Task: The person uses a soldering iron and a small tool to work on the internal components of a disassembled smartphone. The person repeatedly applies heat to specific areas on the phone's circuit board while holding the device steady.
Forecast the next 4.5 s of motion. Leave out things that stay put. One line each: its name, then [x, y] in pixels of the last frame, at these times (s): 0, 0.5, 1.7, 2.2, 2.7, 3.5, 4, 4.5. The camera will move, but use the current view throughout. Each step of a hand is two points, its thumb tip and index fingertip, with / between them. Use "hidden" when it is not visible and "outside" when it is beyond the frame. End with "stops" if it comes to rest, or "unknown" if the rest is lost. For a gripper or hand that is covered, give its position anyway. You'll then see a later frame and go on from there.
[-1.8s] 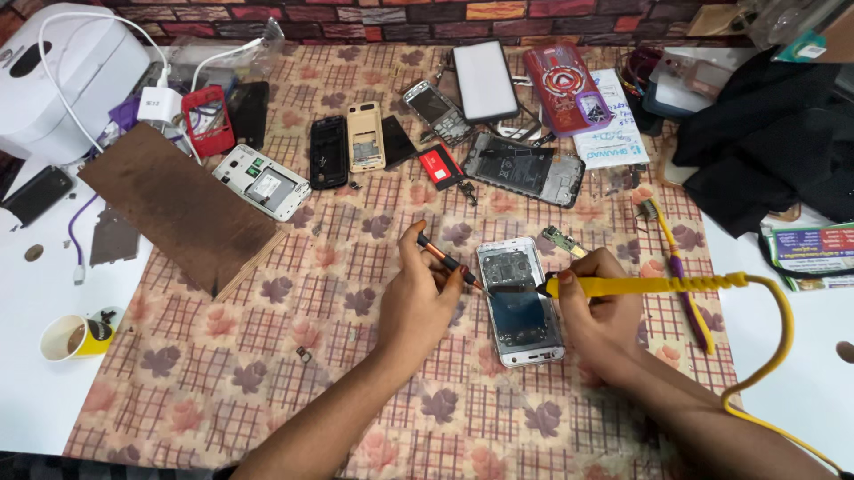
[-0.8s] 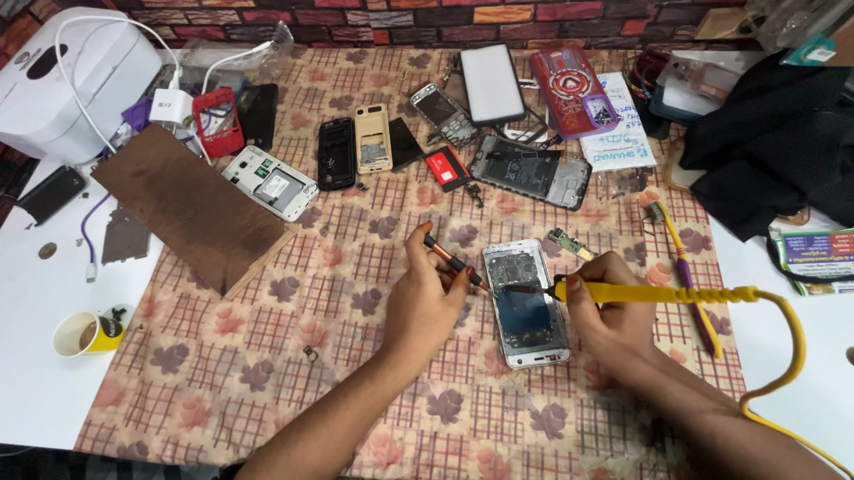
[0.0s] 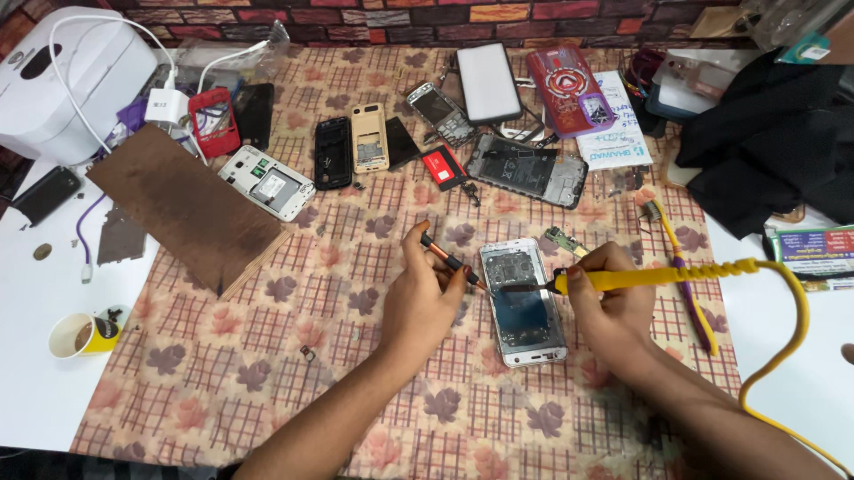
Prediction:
yellow soldering iron: [624, 279] [626, 270] [630, 266] [627, 269] [631, 276] [631, 267] [623, 272] [645, 288]
right hand: [572, 270]/[582, 277] [574, 262]/[583, 273] [583, 259]/[587, 269] [578, 262]/[586, 274] [578, 267]/[584, 274] [576, 262]/[587, 272] [568, 273]/[579, 277] [588, 277]/[594, 283]

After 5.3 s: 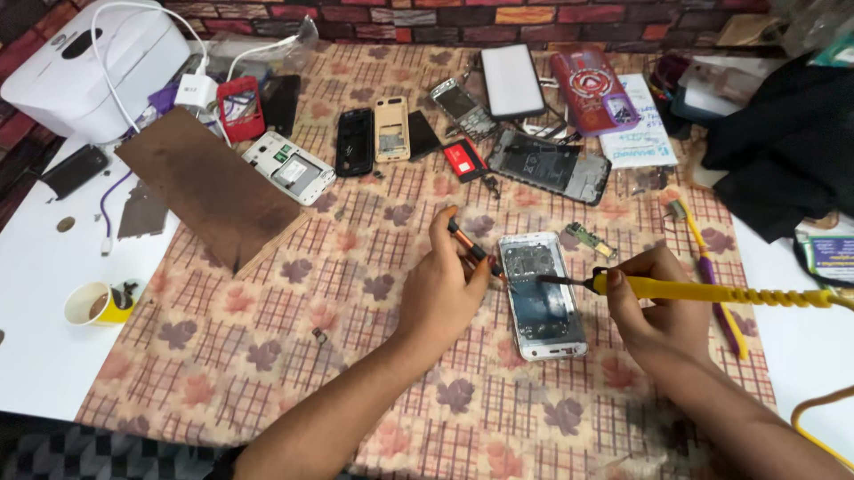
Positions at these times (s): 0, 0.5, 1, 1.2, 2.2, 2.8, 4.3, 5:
yellow soldering iron: [674, 289] [678, 264] [678, 268] [682, 275] [677, 270] [659, 295] [654, 300] [687, 254]
right hand: [610, 271]/[623, 278] [623, 256]/[625, 264] [620, 256]/[625, 269] [621, 261]/[628, 272] [615, 259]/[623, 272] [602, 281]/[611, 283] [604, 277]/[614, 280] [653, 240]/[649, 251]

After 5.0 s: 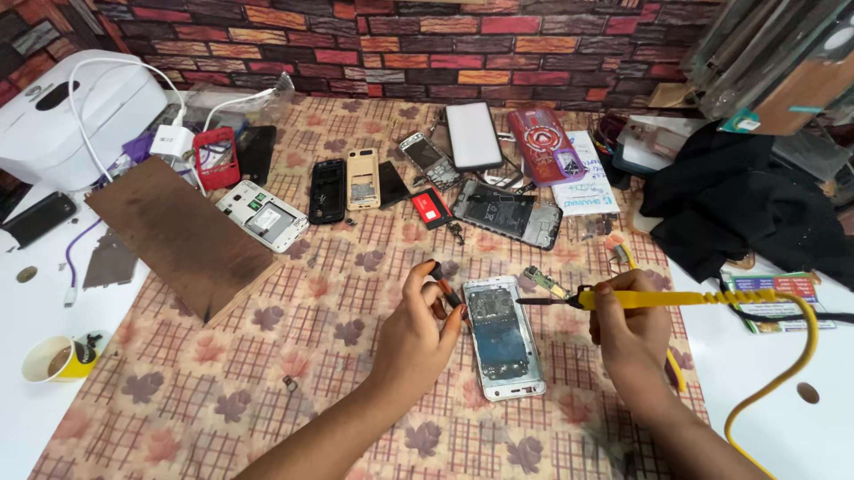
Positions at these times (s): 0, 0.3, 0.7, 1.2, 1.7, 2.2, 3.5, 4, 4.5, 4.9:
yellow soldering iron: [631, 299] [638, 313] [628, 328] [617, 339] [616, 340] [633, 294] [629, 308] [634, 296] [623, 302] [622, 304]
small orange and black screwdriver: [450, 293] [454, 296] [462, 304] [480, 323] [468, 308] stops
left hand: [459, 312]/[429, 266] [463, 313]/[433, 270] [469, 321]/[447, 278] [484, 341]/[481, 311] [471, 326]/[451, 273] [471, 329]/[449, 274] [471, 327]/[447, 272] [475, 329]/[453, 276] stops
right hand: [601, 286]/[599, 296] [591, 295]/[598, 303] [576, 307]/[588, 313] [567, 317]/[577, 319] [565, 318]/[575, 320] [595, 287]/[594, 292] [585, 295]/[589, 304] [589, 286]/[593, 295] [581, 288]/[582, 296] [577, 289]/[581, 298]

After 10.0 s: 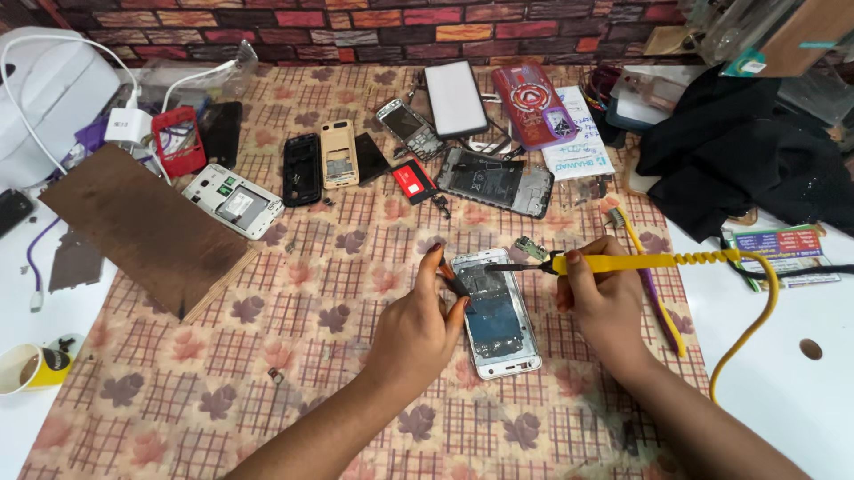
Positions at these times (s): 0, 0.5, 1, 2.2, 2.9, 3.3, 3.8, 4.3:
right hand: [573, 251]/[574, 264] [573, 252]/[575, 267] [575, 253]/[573, 263] [567, 259]/[569, 269] [554, 265]/[561, 272] [576, 243]/[569, 253] [570, 253]/[573, 265] [580, 241]/[567, 253]

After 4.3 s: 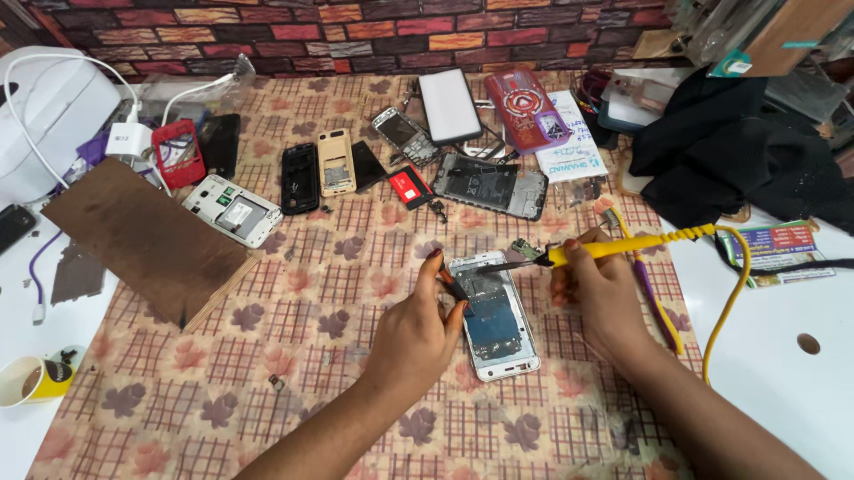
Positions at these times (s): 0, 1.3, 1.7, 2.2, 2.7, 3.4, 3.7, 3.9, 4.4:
yellow soldering iron: [598, 248] [593, 274] [600, 258] stops
right hand: [575, 242]/[562, 254] [551, 264]/[555, 270] [565, 251]/[565, 263] [563, 252]/[564, 264] [561, 251]/[565, 265] [570, 246]/[561, 254] [567, 246]/[561, 260] [561, 250]/[560, 264] [568, 246]/[561, 257]

